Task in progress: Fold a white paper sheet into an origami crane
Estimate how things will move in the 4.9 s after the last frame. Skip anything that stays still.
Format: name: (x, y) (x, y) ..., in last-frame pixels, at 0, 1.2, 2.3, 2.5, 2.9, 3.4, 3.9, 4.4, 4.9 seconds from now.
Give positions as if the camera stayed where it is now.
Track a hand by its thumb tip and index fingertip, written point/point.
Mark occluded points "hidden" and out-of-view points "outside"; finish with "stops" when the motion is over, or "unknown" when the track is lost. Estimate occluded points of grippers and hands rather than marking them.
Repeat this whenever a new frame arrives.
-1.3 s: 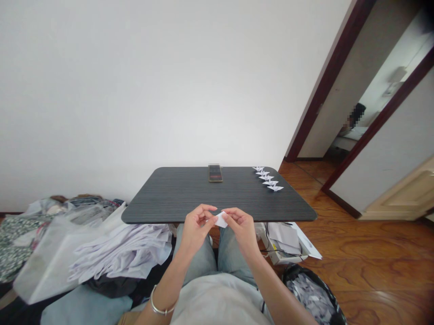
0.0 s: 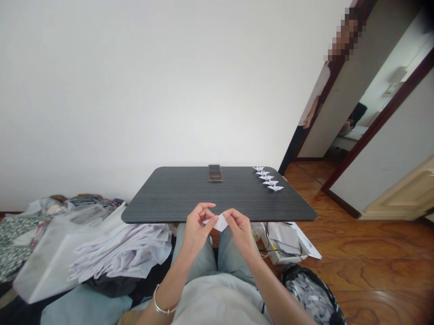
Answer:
white folded paper: (221, 223) (221, 221) (221, 224) (221, 225) (221, 223) (221, 219) (220, 220) (218, 214) (216, 217)
left hand: (219, 216)/(215, 207) (215, 220)/(213, 224) (218, 220)/(215, 227) (216, 220)/(215, 227) (217, 219)/(215, 225) (211, 215)/(210, 221) (215, 222)/(214, 217) (213, 218)/(211, 216) (213, 219)/(212, 211)
right hand: (224, 213)/(223, 222) (226, 214)/(227, 222) (221, 218)/(222, 224) (222, 217)/(221, 225) (223, 216)/(224, 224) (228, 212)/(229, 220) (224, 214)/(224, 221) (221, 220)/(220, 215) (218, 222)/(219, 221)

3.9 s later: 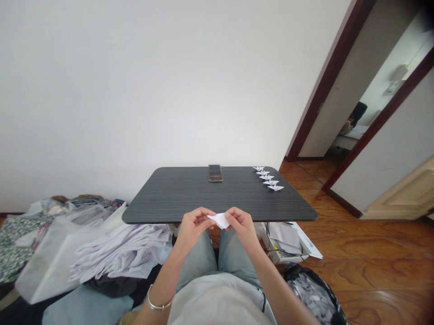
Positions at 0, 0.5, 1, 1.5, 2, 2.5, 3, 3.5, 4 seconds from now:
left hand: (216, 221)/(215, 217) (213, 217)/(212, 216) (214, 219)/(212, 210) (212, 213)/(211, 205) (217, 218)/(217, 205) (211, 211)/(212, 202) (216, 215)/(215, 204) (216, 215)/(218, 205) (214, 216)/(217, 207)
right hand: (225, 213)/(225, 220) (221, 220)/(220, 215) (219, 222)/(220, 221) (218, 223)/(217, 217) (225, 213)/(223, 211) (225, 213)/(224, 216) (228, 213)/(222, 207) (228, 215)/(220, 210) (223, 213)/(223, 217)

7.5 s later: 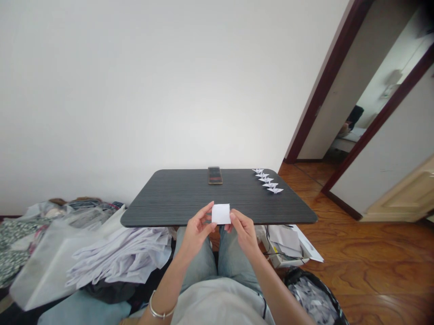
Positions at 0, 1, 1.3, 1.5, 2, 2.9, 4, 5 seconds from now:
white folded paper: (221, 214) (219, 218) (221, 220) (222, 221) (220, 220) (215, 217) stops
left hand: (217, 223)/(214, 202) (220, 228)/(218, 206) (221, 230)/(220, 208) (223, 230)/(222, 208) (223, 231)/(221, 207) (208, 217)/(214, 208) (213, 216)/(219, 215) (216, 218)/(218, 211)
right hand: (231, 214)/(227, 228) (226, 219)/(226, 212) (226, 218)/(228, 218) (227, 220)/(229, 220) (228, 221)/(225, 220) (224, 218)/(223, 219) (221, 218)/(219, 219) (221, 218)/(223, 223)

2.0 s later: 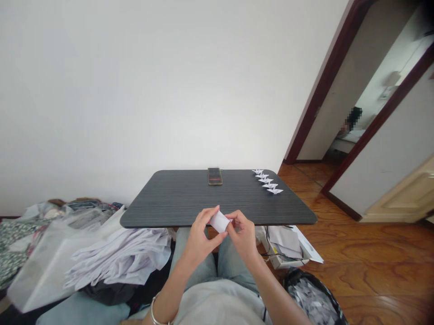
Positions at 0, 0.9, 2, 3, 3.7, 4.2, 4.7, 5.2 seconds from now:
left hand: (223, 232)/(221, 208) (208, 219)/(214, 210) (213, 218)/(219, 216) (216, 219)/(218, 212) stops

